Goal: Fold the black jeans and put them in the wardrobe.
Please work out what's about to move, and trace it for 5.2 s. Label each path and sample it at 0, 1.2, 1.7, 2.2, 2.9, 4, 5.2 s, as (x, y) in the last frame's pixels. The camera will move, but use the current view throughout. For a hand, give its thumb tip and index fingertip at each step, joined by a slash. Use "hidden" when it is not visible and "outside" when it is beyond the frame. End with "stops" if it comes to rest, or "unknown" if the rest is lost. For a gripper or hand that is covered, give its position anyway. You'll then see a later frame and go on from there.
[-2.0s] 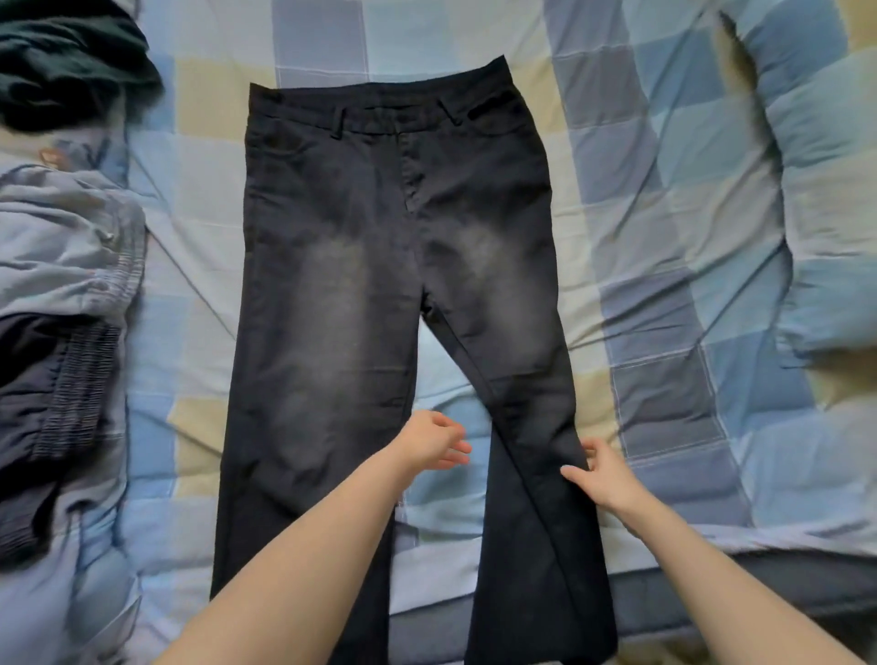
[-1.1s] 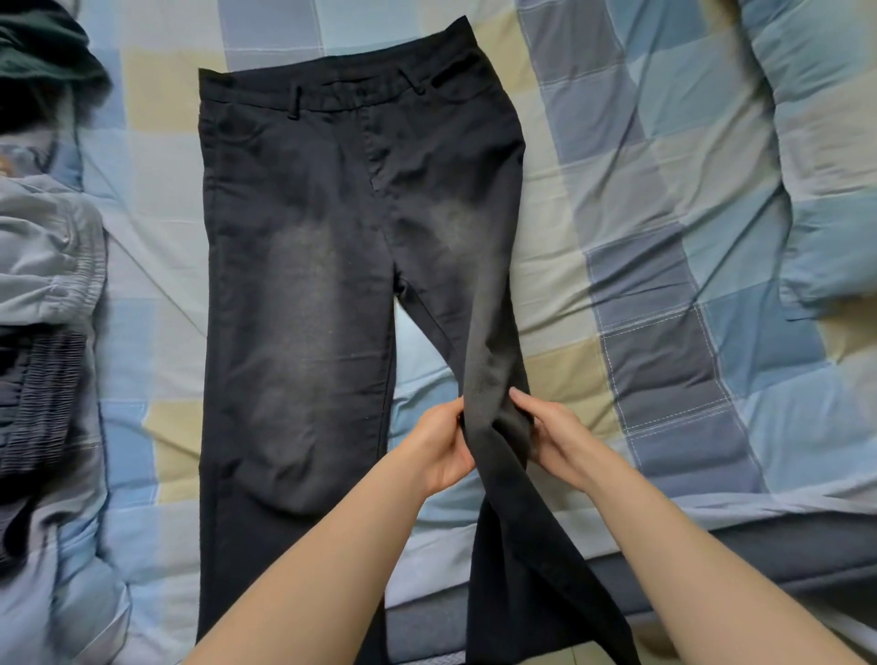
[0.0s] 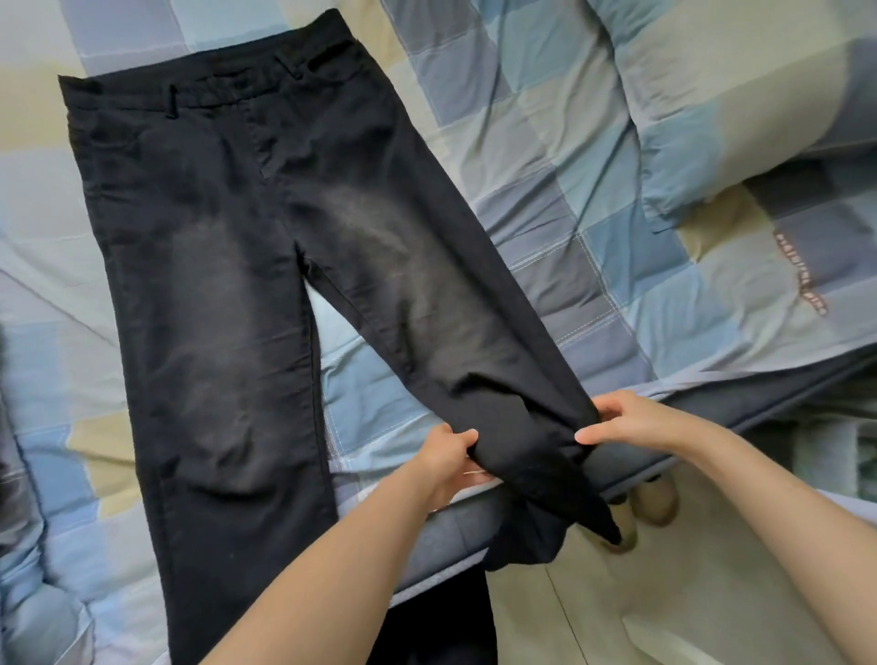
black jeans: (295, 254) (350, 289) (312, 262) (286, 304) (286, 288) (309, 286) (244, 327)
left hand: (476, 437)/(487, 430) (528, 573)/(526, 574) (338, 575)/(343, 571) (218, 610)/(217, 615) (254, 604)/(260, 588) (491, 371)/(490, 369) (186, 417)/(193, 419)
right hand: (575, 438)/(561, 426) (657, 493)/(671, 491) (551, 513)/(545, 503) (329, 569)/(338, 562) (470, 463)/(472, 455) (451, 225)/(449, 237) (172, 221)/(123, 209)

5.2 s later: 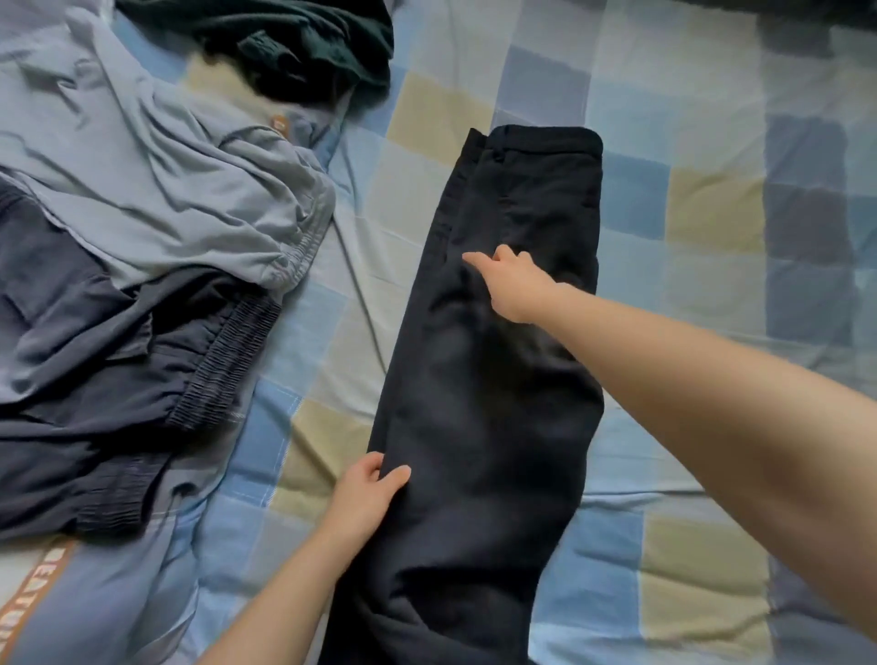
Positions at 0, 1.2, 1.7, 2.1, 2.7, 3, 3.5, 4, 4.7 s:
black jeans: (486, 404) (487, 349) (481, 364) (486, 376) (478, 404) (466, 409) (476, 445) (471, 458) (458, 539)
left hand: (406, 469)/(408, 473) (405, 335)/(401, 352) (413, 330)/(402, 354) (409, 332)/(410, 350) (414, 350)/(410, 361) (413, 346)/(408, 359) (410, 413)/(405, 430) (406, 554)/(394, 540) outside
right hand: (507, 285)/(469, 248) (478, 188)/(460, 168) (618, 315)/(607, 312) (601, 367)/(597, 385) (604, 387)/(597, 384) (647, 403)/(632, 408) (612, 394)/(615, 401) (498, 592)/(503, 606) outside

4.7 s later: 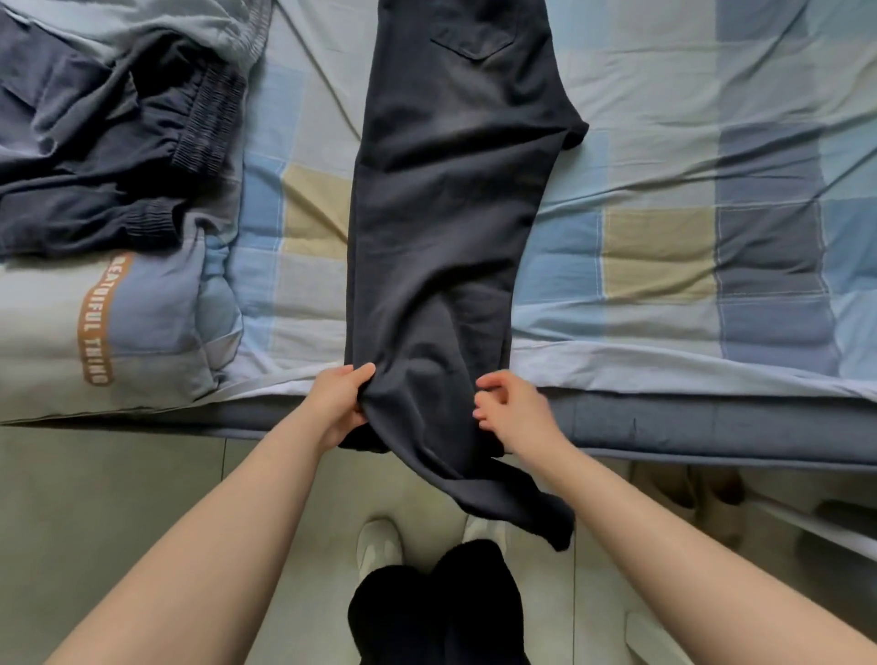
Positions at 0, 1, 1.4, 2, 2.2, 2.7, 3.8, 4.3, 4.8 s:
black jeans: (438, 247) (437, 254) (437, 248) (437, 283) (435, 301) (430, 365) (446, 193) (444, 207) (438, 231)
left hand: (376, 366)/(383, 373) (324, 454)/(340, 445) (360, 437)/(363, 422) (365, 492)/(372, 474) (356, 521)/(364, 492) (334, 628)/(342, 617) (342, 278)/(340, 268) (355, 400)/(353, 379) (359, 406)/(366, 403)
right hand: (477, 398)/(471, 396) (502, 429)/(502, 430) (482, 419)/(492, 416) (500, 455)/(496, 474) (506, 470)/(493, 493) (492, 624)/(480, 613) (584, 292)/(571, 287) (500, 382)/(500, 390) (521, 407)/(515, 401)

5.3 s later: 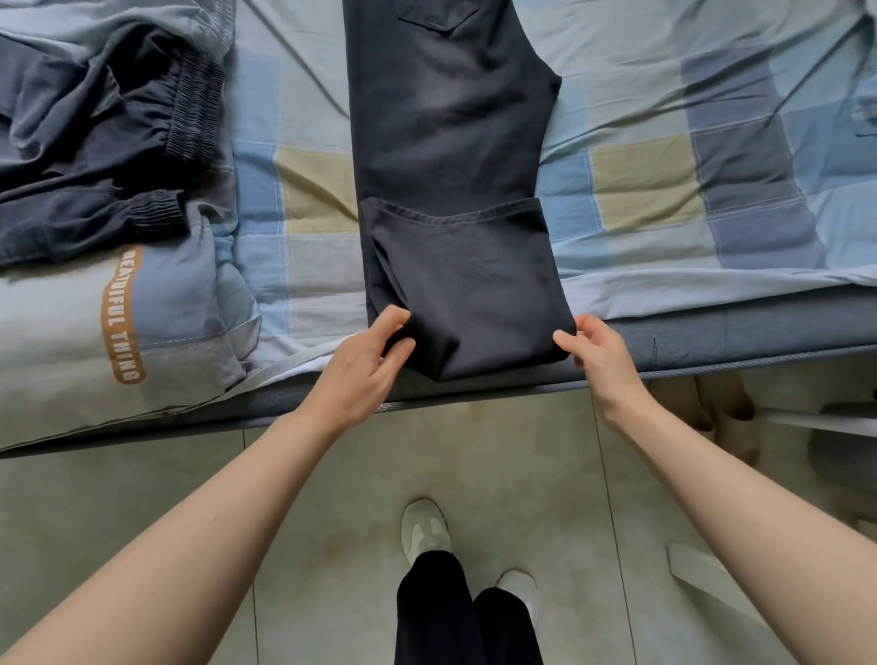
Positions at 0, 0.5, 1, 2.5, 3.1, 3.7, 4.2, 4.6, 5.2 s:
black jeans: (452, 178) (450, 182) (452, 162) (433, 30) (441, 65) (444, 8) (437, 31) (433, 35) (444, 75)
left hand: (411, 342)/(411, 330) (385, 373)/(379, 388) (370, 363)/(355, 346) (376, 160)/(350, 172) (465, 54)/(451, 36) (464, 6)/outside (412, 18)/outside (356, 69)/(405, 83) (384, 122)/(415, 134)
right hand: (553, 335)/(559, 339) (535, 347)/(529, 350) (545, 333)/(551, 309) (528, 147)/(531, 175) (530, 83)/(537, 95) (525, 26)/(483, 82) (562, 49)/(520, 30) (518, 61)/(471, 81) (535, 112)/(486, 128)

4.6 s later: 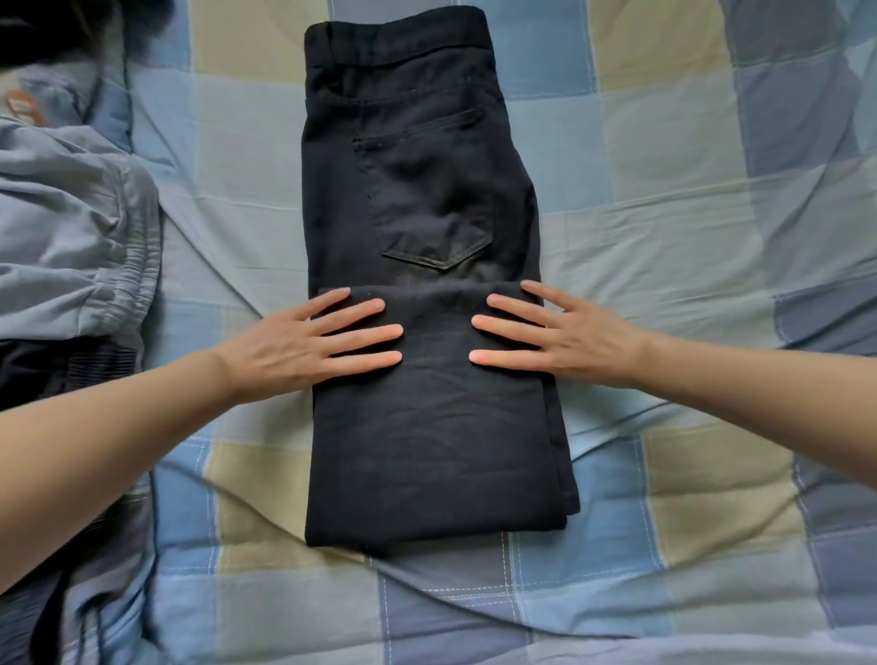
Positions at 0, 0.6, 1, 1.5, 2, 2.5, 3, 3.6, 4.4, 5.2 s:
black jeans: (428, 288) (436, 382) (438, 525) (413, 360) (403, 355) (435, 512) hidden hidden hidden hidden
left hand: (320, 335)/(389, 343) (352, 443)/(399, 438) (328, 494)/(352, 498) (323, 397)/(313, 396) (344, 373)/(278, 334) (363, 422)/(315, 368) unknown
right hand: (546, 319)/(479, 341) (567, 410)/(497, 420) (561, 475)/(530, 459) (542, 350)/(562, 341) (483, 357)/(515, 294) (514, 399)/(541, 332) unknown

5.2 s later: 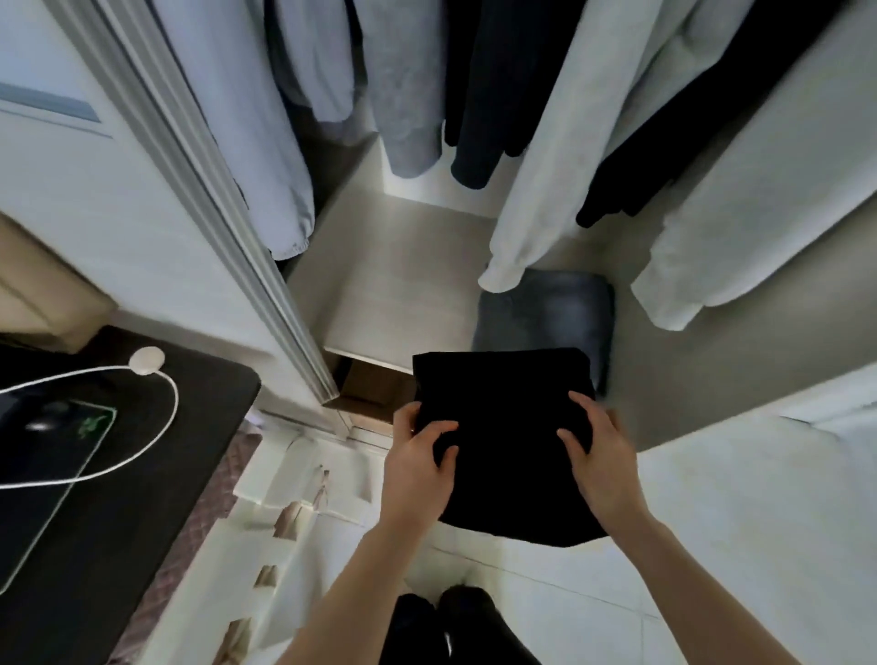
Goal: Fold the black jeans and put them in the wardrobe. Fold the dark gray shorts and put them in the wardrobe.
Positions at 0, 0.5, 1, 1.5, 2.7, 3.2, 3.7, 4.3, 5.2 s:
black jeans: (507, 441) (559, 313) (546, 318) (544, 319) (615, 394) hidden hidden hidden hidden
left hand: (450, 451)/(454, 428) (507, 320)/(511, 308) (491, 363)/(498, 323) (467, 380)/(488, 334) outside outside unknown
right hand: (564, 430)/(572, 396) (602, 320)/(617, 298) (579, 383)/(584, 331) (596, 392)/(588, 340) (480, 612)/(453, 585) outside unknown

